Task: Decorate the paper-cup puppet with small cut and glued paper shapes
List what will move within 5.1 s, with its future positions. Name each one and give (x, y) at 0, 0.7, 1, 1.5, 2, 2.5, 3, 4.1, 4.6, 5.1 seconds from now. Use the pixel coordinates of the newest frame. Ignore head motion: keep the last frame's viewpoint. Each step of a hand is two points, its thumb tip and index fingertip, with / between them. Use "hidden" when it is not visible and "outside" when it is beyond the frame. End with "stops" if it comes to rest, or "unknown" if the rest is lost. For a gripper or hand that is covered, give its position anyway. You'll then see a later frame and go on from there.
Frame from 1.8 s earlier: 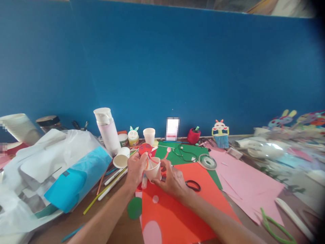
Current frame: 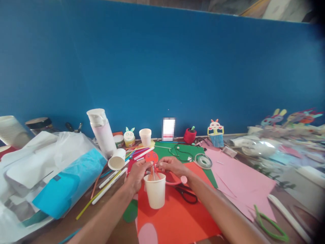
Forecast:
white paper-cup puppet with red head: (156, 190) (158, 192) (158, 192) (159, 194) (159, 194) (159, 194) (163, 187) (163, 189) stops
left hand: (154, 163)/(154, 164) (157, 166)/(158, 163) (157, 166)/(158, 165) (157, 166)/(156, 166) (157, 167)/(156, 166) (153, 165)/(155, 165) (145, 160)/(152, 162) (154, 166)/(156, 166) stops

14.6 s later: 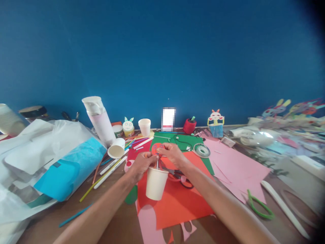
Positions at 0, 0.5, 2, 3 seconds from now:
white paper-cup puppet with red head: (156, 183) (156, 182) (142, 160) (149, 170)
left hand: (159, 156)/(156, 161) (159, 156)/(156, 160) (138, 140)/(138, 141) (149, 147)/(150, 150)
right hand: (157, 149)/(161, 153) (157, 149)/(159, 153) (165, 150)/(165, 153) (159, 147)/(159, 150)

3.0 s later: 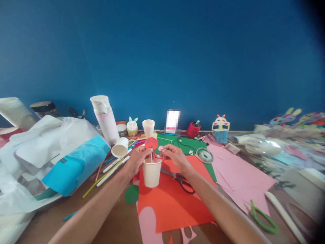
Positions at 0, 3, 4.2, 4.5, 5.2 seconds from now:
white paper-cup puppet with red head: (152, 171) (155, 178) stops
left hand: (153, 149)/(154, 151) (158, 155)/(158, 156) (156, 153)/(157, 156) stops
right hand: (163, 149)/(163, 152) (162, 152)/(161, 156) (175, 143)/(163, 147) (181, 140)/(168, 147) (175, 142)/(168, 147)

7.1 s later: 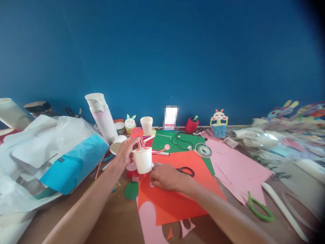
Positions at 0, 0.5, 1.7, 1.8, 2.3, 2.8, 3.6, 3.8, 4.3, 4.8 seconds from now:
white paper-cup puppet with red head: (143, 159) (143, 160) (144, 169) (144, 169) (144, 169) (142, 167) (140, 165) stops
small pink paper circle: (152, 184) (152, 184) (164, 173) (164, 171) (170, 168) (169, 168) (165, 159) (165, 160) (167, 169) (167, 167)
left hand: (140, 139)/(142, 141) (142, 139)/(141, 141) (147, 147)/(144, 152) (146, 147)/(143, 153) (144, 145)/(144, 150) unknown
right hand: (153, 183)/(154, 183) (156, 184)/(154, 184) (167, 174)/(163, 173) (167, 173)/(163, 172) (166, 165)/(164, 165) (166, 164)/(165, 164) (166, 155)/(164, 155) (168, 154)/(166, 153) (170, 168)/(163, 168) (171, 165)/(164, 166)

